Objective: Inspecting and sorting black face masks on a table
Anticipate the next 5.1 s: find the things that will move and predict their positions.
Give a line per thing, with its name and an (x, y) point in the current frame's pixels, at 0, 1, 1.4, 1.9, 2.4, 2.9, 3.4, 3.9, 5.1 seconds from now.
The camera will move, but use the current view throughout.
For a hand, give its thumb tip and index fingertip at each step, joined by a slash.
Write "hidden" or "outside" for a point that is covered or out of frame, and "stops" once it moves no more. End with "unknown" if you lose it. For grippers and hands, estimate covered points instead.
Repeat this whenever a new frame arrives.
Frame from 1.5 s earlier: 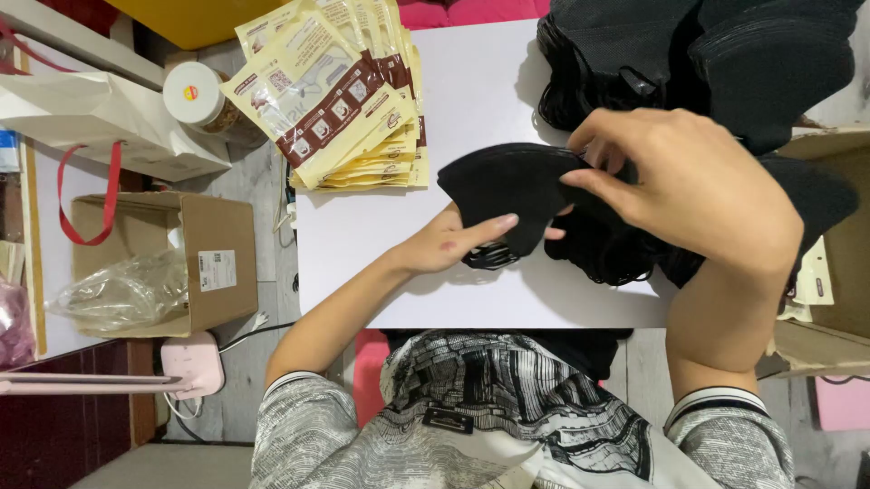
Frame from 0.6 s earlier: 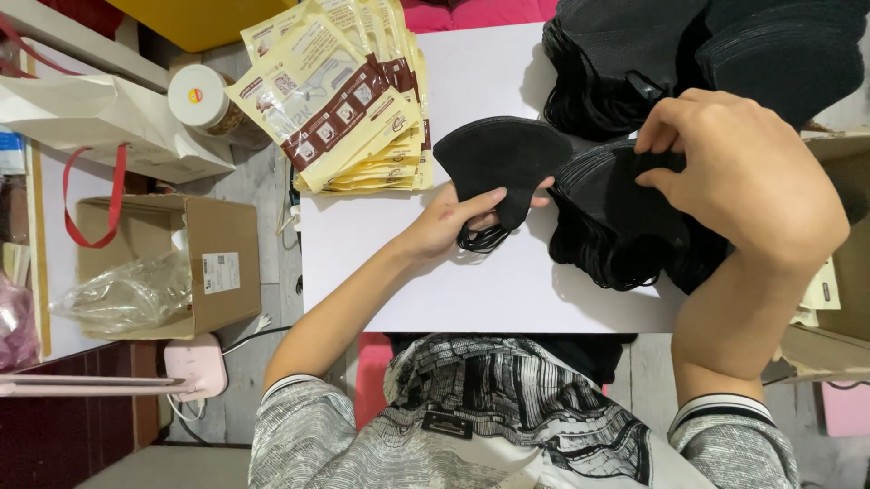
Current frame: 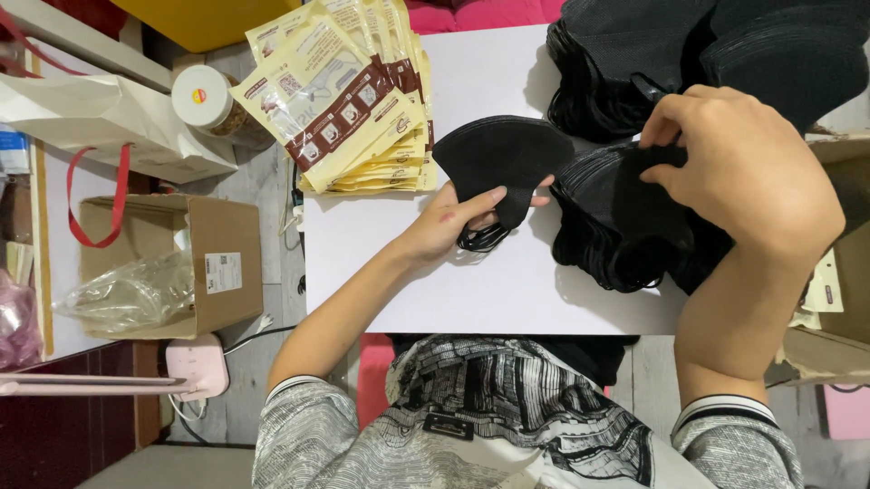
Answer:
black face mask: (636, 201) (636, 201) (636, 201) (636, 201) (636, 201) (643, 207) (635, 202) (607, 209) (503, 187)
left hand: (507, 188)/(541, 178) (508, 194)/(537, 174) (509, 195)/(538, 178) (508, 195)/(537, 175) (507, 194)/(536, 171) (506, 191)/(535, 169) (504, 189)/(532, 166) (503, 193)/(511, 181) (499, 206)/(510, 188)
right hand: (659, 179)/(654, 149) (661, 172)/(666, 161) (663, 170)/(662, 166) (670, 171)/(674, 163) (673, 170)/(673, 162) (658, 177)/(656, 168) (654, 160)/(652, 156) (640, 172)/(637, 166) (532, 169)/(558, 161)

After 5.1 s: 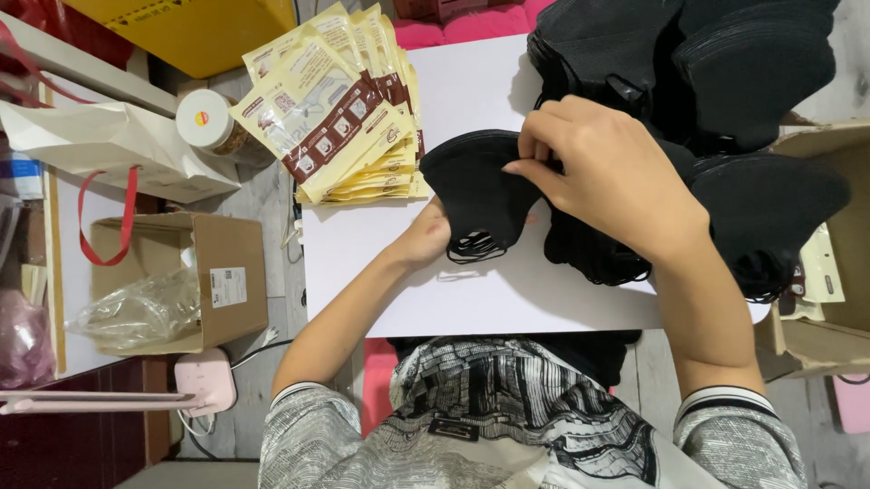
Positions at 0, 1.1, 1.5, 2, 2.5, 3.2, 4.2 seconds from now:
small stack of black face masks: (483, 171) (468, 207) (462, 218) (483, 220) (489, 239) (507, 253) (484, 231)
black face mask: (489, 189) (466, 217) (461, 227) (484, 222) (490, 238) (507, 252) hidden
left hand: (488, 208)/(499, 191) (464, 241)/(481, 212) (455, 249)/(474, 220) (489, 254)/(503, 227) (509, 261)/(526, 257) (530, 287)/(539, 268) (490, 253)/(505, 235)
right hand: (513, 168)/(537, 160) (487, 186)/(497, 156) (479, 197)/(488, 186) (501, 192)/(507, 185) (526, 231)/(529, 191) (554, 235)/(569, 224) (650, 171)/(645, 163)

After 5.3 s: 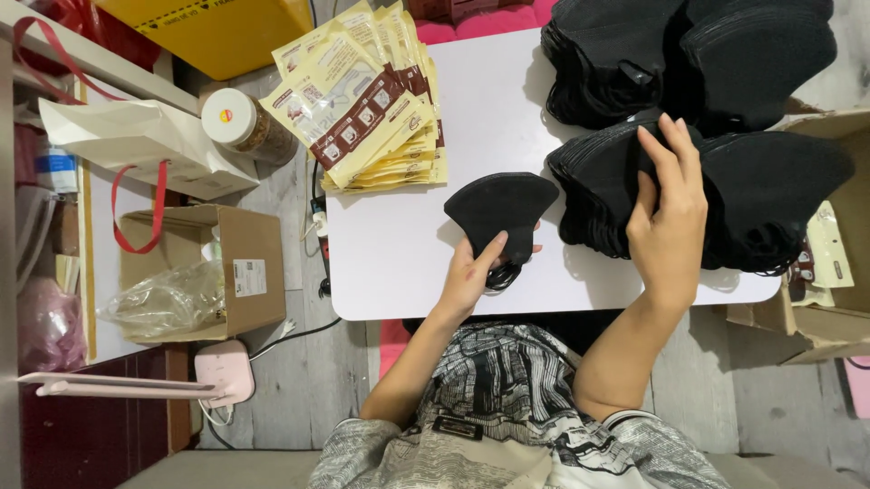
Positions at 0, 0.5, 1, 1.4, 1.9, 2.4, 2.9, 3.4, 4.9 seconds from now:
small stack of black face masks: (502, 215) (500, 213) (500, 213) (500, 213) (500, 214) (498, 214) (497, 213) (507, 171) (513, 166)
black face mask: (620, 166) (620, 166) (620, 166) (620, 166) (620, 166) (623, 167) (636, 193) (643, 210) (641, 222)
left hand: (506, 234)/(521, 219) (518, 224)/(517, 216) (524, 222)/(522, 217) (526, 223)/(521, 217) (521, 224)/(521, 217) (504, 233)/(517, 215) (501, 231)/(518, 218) (510, 201)/(529, 186) (512, 191)/(538, 179)
right hand: (652, 174)/(641, 131) (641, 171)/(645, 122) (641, 171)/(644, 123) (642, 169)/(643, 124) (643, 165)/(634, 129) (646, 163)/(639, 143) (668, 176)/(660, 170) (673, 191)/(680, 192) (711, 205)/(702, 205)

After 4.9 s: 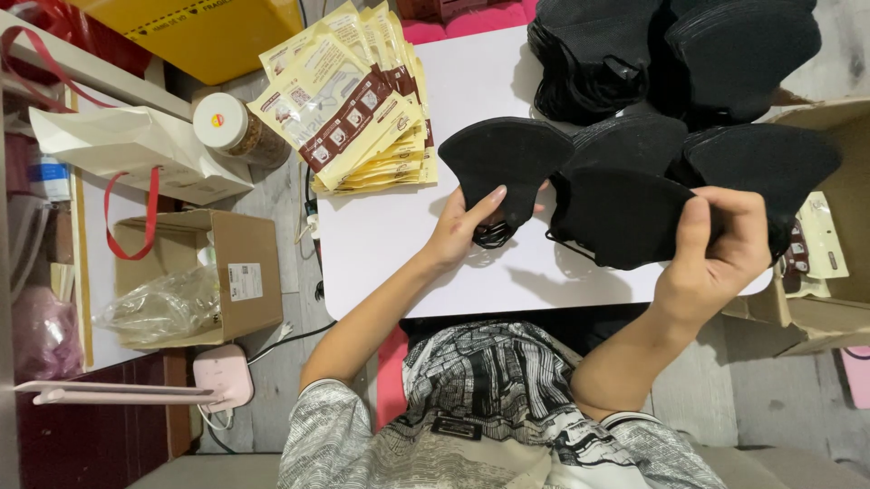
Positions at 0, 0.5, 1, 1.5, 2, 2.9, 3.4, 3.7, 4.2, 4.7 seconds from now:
black face mask: (631, 217) (606, 230) (580, 242) (561, 247) (549, 247) (535, 241) (510, 206) (506, 197) (503, 193) (503, 185)
left hand: (504, 189)/(530, 177) (502, 193)/(513, 181) (500, 194)/(509, 182) (506, 192)/(513, 178) (504, 190)/(508, 185) (501, 189)/(510, 172) (487, 211)/(495, 201) (494, 206)/(506, 200) stops
right hand: (703, 199)/(694, 199) (666, 209)/(660, 203) (636, 223)/(627, 214) (608, 221)/(596, 210) (593, 223)/(580, 212) (574, 212)/(559, 203) (549, 188)/(552, 179) (545, 173)/(561, 179) (545, 164)/(563, 173) (547, 152)/(563, 163)

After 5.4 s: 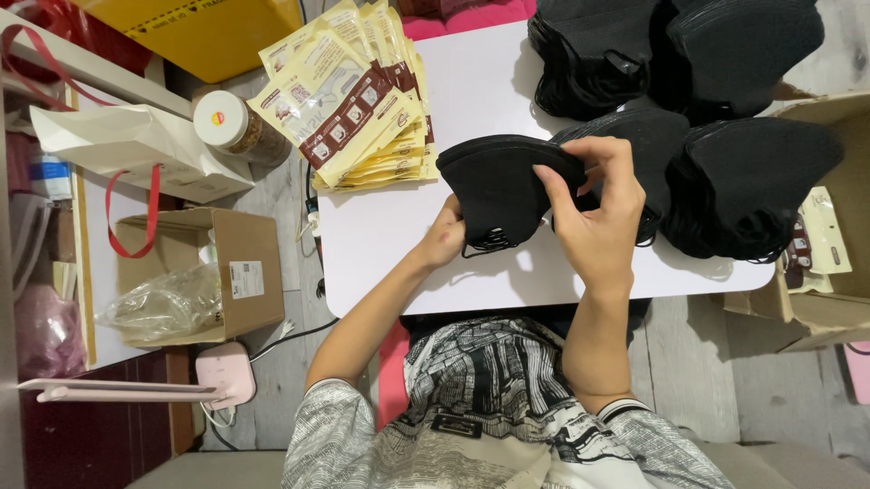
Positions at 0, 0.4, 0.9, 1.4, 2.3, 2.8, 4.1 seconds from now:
small stack of black face masks: (507, 181) (506, 182) (509, 184) (506, 182) (509, 179) (505, 169) (500, 162)
left hand: (492, 211)/(506, 202) (448, 198)/(488, 175) (509, 221)/(518, 187) (513, 215)/(529, 195) (521, 221)/(536, 198) (520, 204)/(529, 190) (513, 189)/(520, 183)
right hand: (541, 163)/(571, 151) (540, 164)/(574, 138) (542, 164)/(576, 141) (548, 168)/(584, 142) (552, 168)/(588, 139) (588, 168)/(616, 148) (612, 169)/(633, 132)

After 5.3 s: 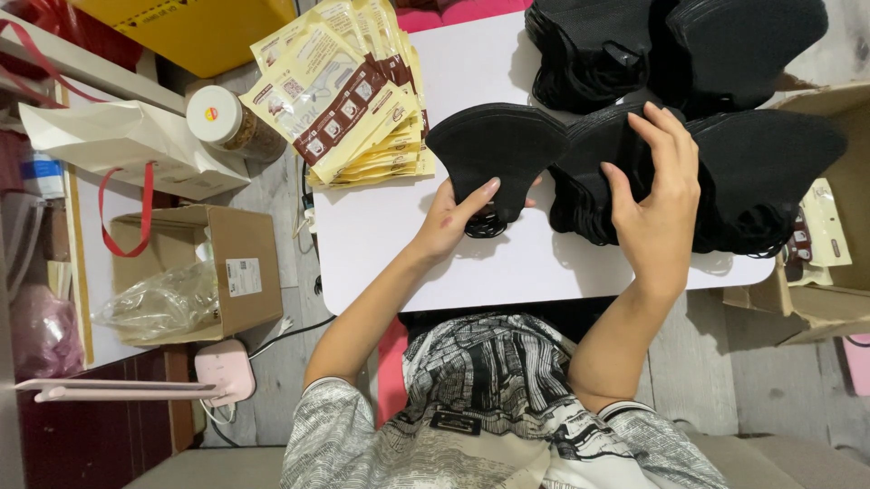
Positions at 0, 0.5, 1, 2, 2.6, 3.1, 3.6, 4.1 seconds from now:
black face mask: (614, 145) (614, 145) (618, 154) (619, 166) (637, 195) (613, 216) (566, 237) (526, 242)
right hand: (604, 162)/(630, 119) (603, 163)/(628, 120) (616, 153)/(631, 127) (635, 141)/(640, 133) (658, 169)/(671, 180) (659, 191)/(662, 200) (616, 218)/(601, 214) (565, 217)/(548, 205)

